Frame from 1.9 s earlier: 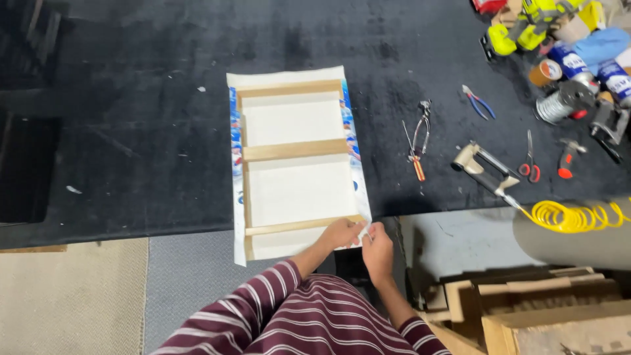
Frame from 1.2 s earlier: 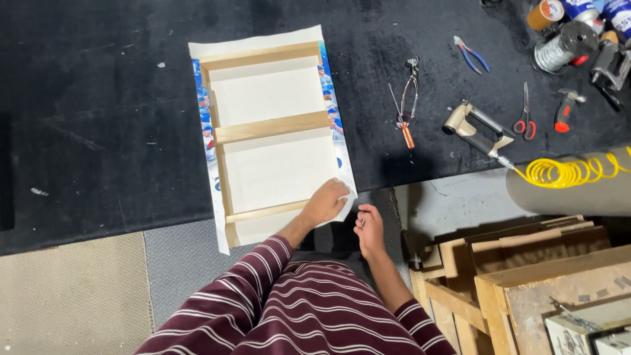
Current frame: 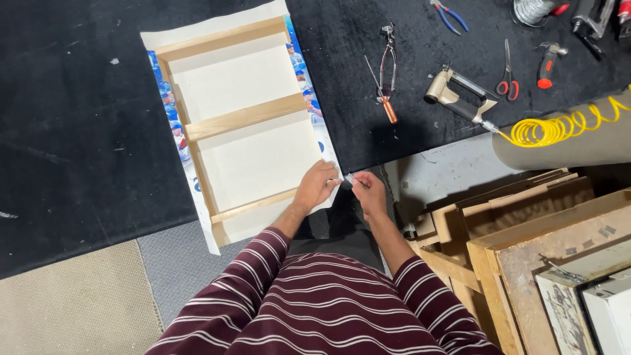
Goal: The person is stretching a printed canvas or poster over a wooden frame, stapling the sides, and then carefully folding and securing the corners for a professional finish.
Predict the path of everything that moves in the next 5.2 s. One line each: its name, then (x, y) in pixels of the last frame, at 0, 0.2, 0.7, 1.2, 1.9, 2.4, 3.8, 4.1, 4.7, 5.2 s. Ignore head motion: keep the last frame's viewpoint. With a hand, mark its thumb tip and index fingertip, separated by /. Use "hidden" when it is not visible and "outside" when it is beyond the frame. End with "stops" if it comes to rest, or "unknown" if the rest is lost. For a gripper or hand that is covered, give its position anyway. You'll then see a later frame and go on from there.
small razor blade: (350, 178) (344, 178) (342, 177) (342, 180) (339, 184) (335, 188) (343, 158) (323, 145) (323, 151) (325, 153)
left hand: (344, 181)/(334, 184) (343, 181)/(333, 184) (343, 181)/(333, 184) (344, 182)/(331, 183) (342, 184)/(332, 184) (341, 184)/(332, 183) (329, 161)/(325, 171) (326, 158)/(328, 165) (323, 155)/(328, 159) (326, 154)/(329, 159)
right hand: (354, 180)/(355, 175) (348, 179)/(349, 172) (346, 179)/(346, 174) (344, 184)/(347, 182) (340, 187)/(343, 185) (336, 188)/(339, 186) (348, 162)/(340, 153) (328, 146)/(320, 142) (327, 149)/(321, 150) (324, 150)/(318, 152)

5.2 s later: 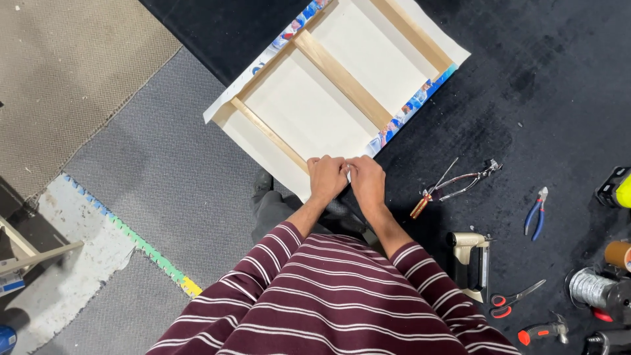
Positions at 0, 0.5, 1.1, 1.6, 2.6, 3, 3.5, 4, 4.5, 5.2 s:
small razor blade: (348, 169) (350, 166) (356, 166) (346, 174) (335, 194) (356, 210) (347, 203) (343, 200) (341, 201) (344, 207)
white canvas offcut strip: hidden hidden (331, 192) (322, 194) (315, 179) (272, 214) (291, 224) (311, 234) (305, 230) hidden
left hand: (348, 170)/(345, 175) (347, 170)/(344, 176) (349, 167)/(350, 169) (347, 170)/(346, 168) (349, 157)/(352, 156) (325, 200)/(321, 199) (327, 208)/(324, 210) (328, 200)/(322, 209) stops
right hand: (351, 166)/(346, 162) (357, 167)/(350, 163) (357, 173)/(357, 166) (348, 180)/(350, 175) (332, 202)/(339, 194) (352, 216)/(359, 205) (347, 207)/(351, 198) (342, 204)/(347, 198) (340, 203)/(347, 201) (344, 209)/(350, 208)

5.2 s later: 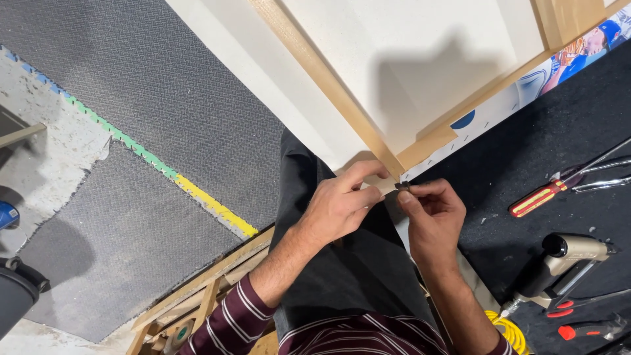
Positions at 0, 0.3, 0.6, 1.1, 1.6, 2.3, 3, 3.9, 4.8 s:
small razor blade: (402, 185) (401, 181) (400, 186) (400, 188) (402, 189) (400, 187) (397, 188) (428, 187) (396, 195)
left hand: (381, 189)/(373, 204) (382, 190)/(371, 204) (384, 190)/(371, 204) (382, 190)/(370, 203) (384, 191)/(368, 203) (384, 192)/(370, 201) (385, 193)/(368, 200) (404, 186)/(390, 189) (380, 191)/(384, 199)
right hand: (403, 191)/(412, 189) (400, 188)/(412, 183) (397, 193)/(409, 188) (398, 193)/(408, 187) (400, 195)/(410, 190) (398, 193)/(409, 188) (397, 195)/(406, 189) (427, 189)/(435, 176) (400, 199)/(402, 203)

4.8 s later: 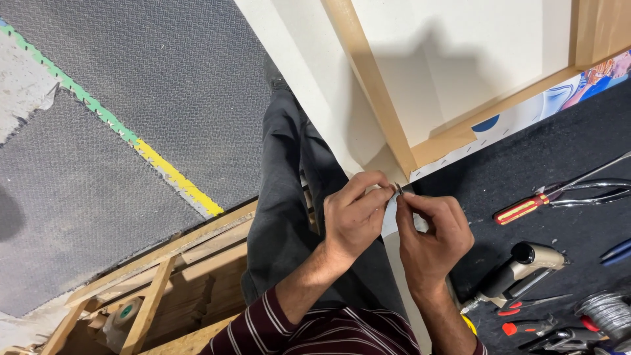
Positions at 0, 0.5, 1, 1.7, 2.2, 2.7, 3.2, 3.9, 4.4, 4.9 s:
small razor blade: (399, 190) (395, 193) (396, 193) (397, 193) (397, 191) (395, 185) (397, 185) (400, 188) (388, 188) (386, 188)
left hand: (383, 185)/(388, 193) (388, 184)/(389, 196) (390, 192)/(391, 191) (385, 186)/(393, 186) (387, 188)/(394, 186) (377, 187)/(386, 179) (376, 186)/(393, 184) (386, 193)/(397, 182) (374, 196)/(385, 183) (370, 198)/(382, 184)
right hand: (402, 194)/(405, 199) (401, 191)/(403, 197) (401, 194)/(404, 200) (397, 189)/(402, 195) (397, 187)/(403, 195) (392, 186)/(400, 188) (402, 189)/(403, 185) (394, 192)/(401, 180) (382, 189)/(386, 182) (385, 194)/(387, 185)

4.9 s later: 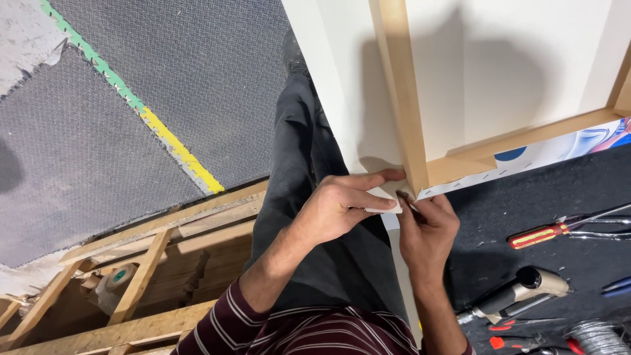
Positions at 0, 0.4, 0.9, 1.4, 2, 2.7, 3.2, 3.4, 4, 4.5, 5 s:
small razor blade: (403, 197) (405, 213) (400, 198) (401, 196) (400, 195) (401, 196) (394, 195) (391, 195) (381, 192) (387, 193) (392, 193)
left hand: (390, 209)/(407, 199) (387, 208)/(399, 205) (393, 208)/(404, 201) (393, 209)/(405, 200) (393, 208)/(407, 198) (392, 211)/(407, 202) (390, 211)/(406, 208) (383, 206)/(410, 209) (386, 211)/(399, 210) stops
right hand: (401, 203)/(405, 195) (416, 225)/(406, 208) (406, 194)/(413, 197) (397, 196)/(403, 181) (398, 199)/(405, 183) (393, 202)/(399, 187) (379, 203)/(381, 195) (379, 201)/(379, 198) (374, 190)/(372, 203) (371, 201)/(370, 207) (359, 204)/(359, 202)

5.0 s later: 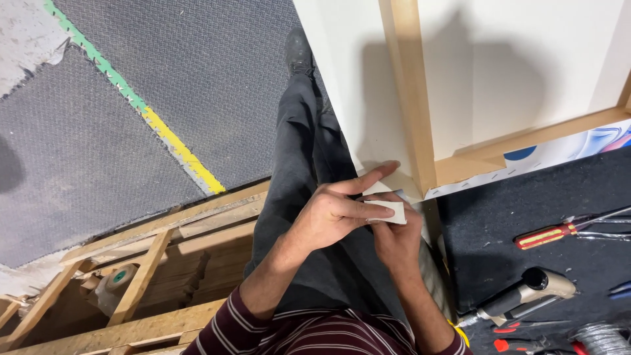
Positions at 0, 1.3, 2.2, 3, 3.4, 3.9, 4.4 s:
white canvas offcut strip: hidden (339, 251) (333, 246) stops
left hand: (389, 218)/(400, 211) (387, 178)/(382, 190) (386, 173)/(374, 189) (387, 176)/(368, 195) (384, 178)/(365, 198) (383, 177)/(368, 196) (382, 183)/(373, 199)
right hand: (362, 204)/(362, 202) (407, 199)/(403, 201) (408, 195)/(404, 195) (411, 198)/(409, 193) (406, 194)/(407, 185) (408, 197)/(409, 185) (404, 190)/(405, 180)

